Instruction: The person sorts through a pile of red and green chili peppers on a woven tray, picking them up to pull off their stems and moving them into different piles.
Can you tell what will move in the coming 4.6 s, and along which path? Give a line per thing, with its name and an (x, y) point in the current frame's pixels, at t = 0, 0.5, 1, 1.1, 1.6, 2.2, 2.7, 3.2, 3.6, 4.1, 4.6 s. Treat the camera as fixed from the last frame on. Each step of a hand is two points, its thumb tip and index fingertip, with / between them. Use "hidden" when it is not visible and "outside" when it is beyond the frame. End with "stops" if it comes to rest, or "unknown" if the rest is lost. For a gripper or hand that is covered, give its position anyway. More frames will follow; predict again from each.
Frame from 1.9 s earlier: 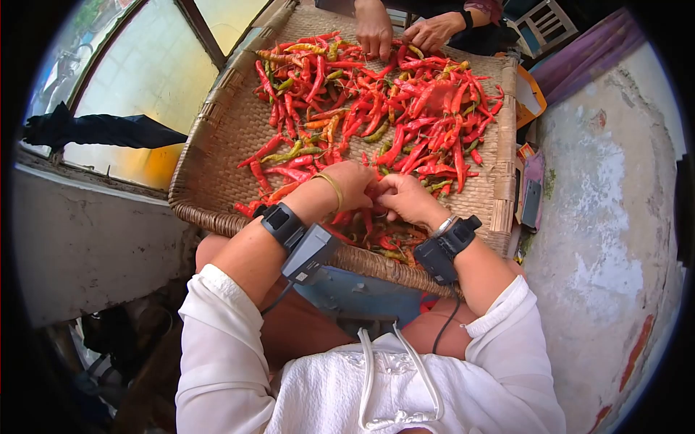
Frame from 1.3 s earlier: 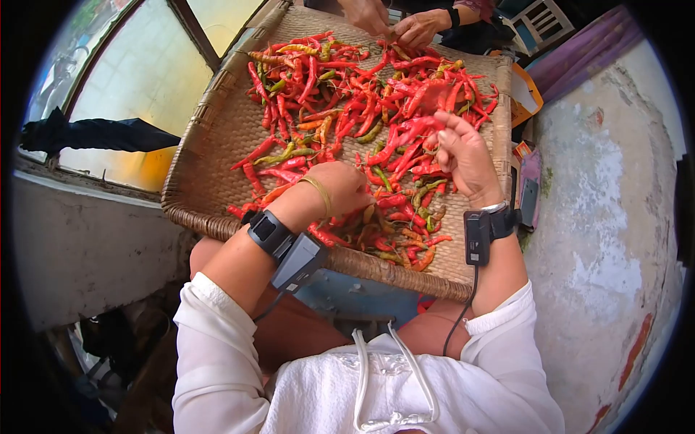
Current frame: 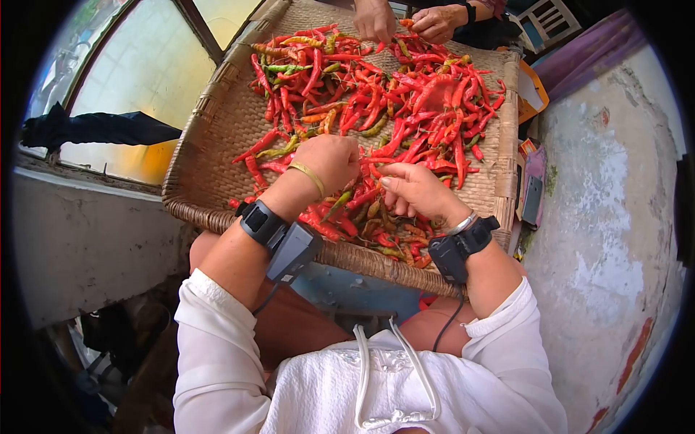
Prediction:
red chili pepper: hidden hidden (379, 188) (381, 193) (419, 127) hidden hidden hidden hidden hidden hidden
wide red chili pepper: hidden hidden hidden hidden hidden (388, 193) (404, 181) (399, 162) (424, 125) hidden hidden
slender orange chili pepper: hidden hidden hidden hidden hidden hidden hidden hidden hidden (400, 175) (415, 159)
left hand: (354, 169)/(348, 166) (366, 189)/(360, 182) (356, 208)/(355, 203) (359, 205)/(359, 201) (373, 150)/(366, 136) (371, 219)/(371, 211) (386, 203)/(382, 191) (393, 160)/(385, 173) (384, 166)/(375, 169) (381, 186)/(376, 180) (380, 199)/(376, 195)
right hand: (384, 179)/(378, 182) (445, 118)/(438, 105) (379, 197)/(378, 183) (379, 199)/(378, 187) (435, 141)/(430, 138) (407, 203)/(408, 193) (418, 169)/(413, 166) (403, 176)/(400, 176) (431, 133)/(425, 138) (403, 181)/(406, 171) (433, 133)/(430, 134)

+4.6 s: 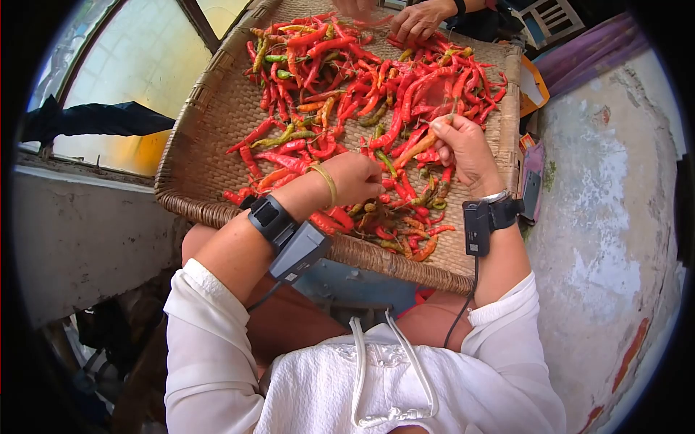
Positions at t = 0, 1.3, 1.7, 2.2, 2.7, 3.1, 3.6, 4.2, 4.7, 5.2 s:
small green chili pepper: (387, 163) (387, 163) (387, 163) (387, 163) (387, 163) (390, 155) (405, 157) hidden hidden hidden
long red chili pepper: hidden hidden hidden hidden hidden hidden hidden (387, 162) (402, 156) (422, 121)
left hand: (378, 191)/(375, 186) (378, 194)/(371, 190) (367, 195)/(362, 188) (358, 193)/(352, 187) (366, 104)/(366, 99) (374, 161)/(382, 143) (394, 168)/(384, 166) (359, 166)/(359, 160) (388, 182)/(395, 172) (361, 166)/(358, 160)
right hand: (435, 123)/(431, 124) (442, 120)/(439, 119) (396, 183)/(389, 171) (400, 183)/(401, 176) (394, 174)/(392, 166) (400, 176)/(395, 166) (423, 140)/(416, 138) (407, 142)/(401, 138) (406, 144)/(397, 149) (441, 121)/(433, 120)

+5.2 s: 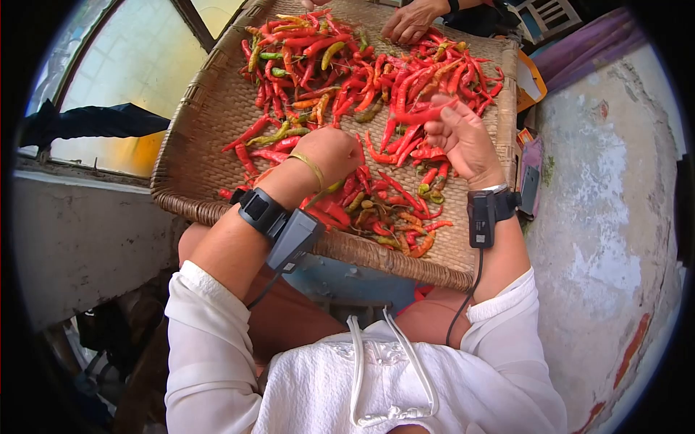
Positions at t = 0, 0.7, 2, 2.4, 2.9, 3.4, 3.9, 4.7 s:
bright green chili pepper: hidden hidden hidden (378, 160) (393, 147) (407, 135) (385, 58) (385, 58)
left hand: (357, 163)/(354, 156) (360, 188)/(355, 177) (336, 190)/(329, 180) (371, 170)/(363, 169) (383, 165)/(379, 171) (337, 146)/(332, 137) (347, 175)/(342, 166) (355, 146)/(349, 143)
right hand: (436, 116)/(429, 115) (395, 185)/(404, 181) (378, 197)/(382, 196) (403, 154)/(400, 158) (389, 152)/(382, 151) (426, 127)/(420, 124) (386, 156)/(379, 155) (428, 116)/(422, 110)

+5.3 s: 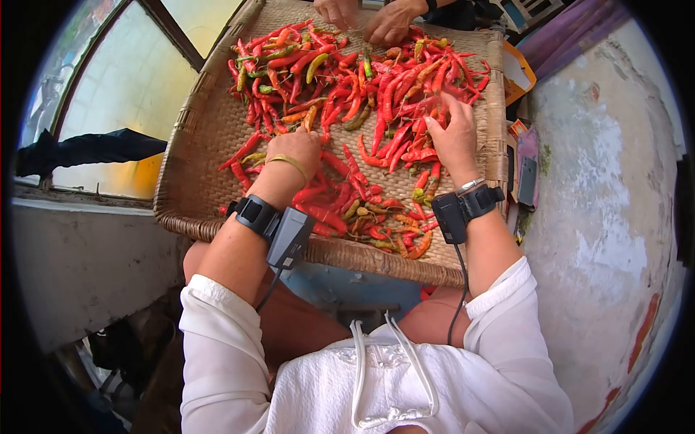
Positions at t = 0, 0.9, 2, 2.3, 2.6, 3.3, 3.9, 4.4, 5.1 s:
tapered red chili pepper: hidden (376, 195) (373, 177) (379, 151) (377, 175) hidden hidden hidden hidden
olive green chili pepper: hidden hidden hidden hidden (366, 146) (366, 146) (376, 150) (387, 150) hidden
thick red chili pepper: hidden hidden hidden hidden hidden hidden hidden (371, 151) (373, 178)
left hand: (315, 161)/(310, 143) (359, 155)/(355, 141) (366, 146)/(364, 132) (372, 160)/(368, 157) (354, 167)/(347, 165) (348, 171)/(349, 145) (365, 159)/(365, 150) (360, 139)/(357, 140) (365, 173)/(360, 170)
right hand: (428, 121)/(440, 102) (369, 174)/(367, 162) (384, 163)/(375, 154) (381, 153)/(374, 142) (391, 152)/(391, 158) (375, 172)/(373, 148) (368, 166)/(372, 172) (388, 168)/(393, 172) (372, 164)/(371, 158)

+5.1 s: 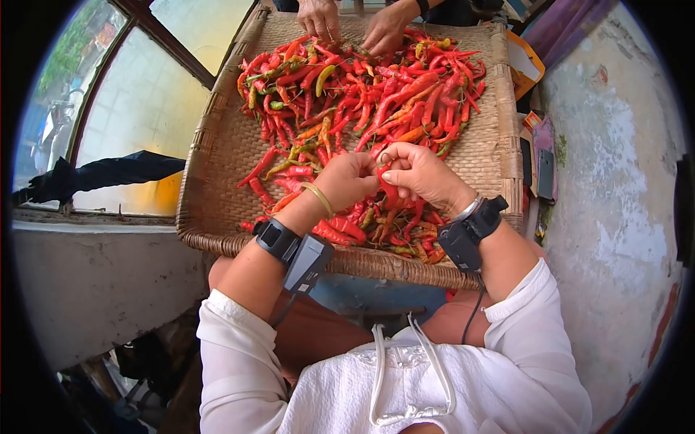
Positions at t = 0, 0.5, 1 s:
left hand: (379, 183)/(375, 180) (378, 192)/(375, 184) (385, 185)/(386, 171)
right hand: (385, 174)/(384, 167) (420, 135)/(418, 122) (415, 148)/(418, 145)

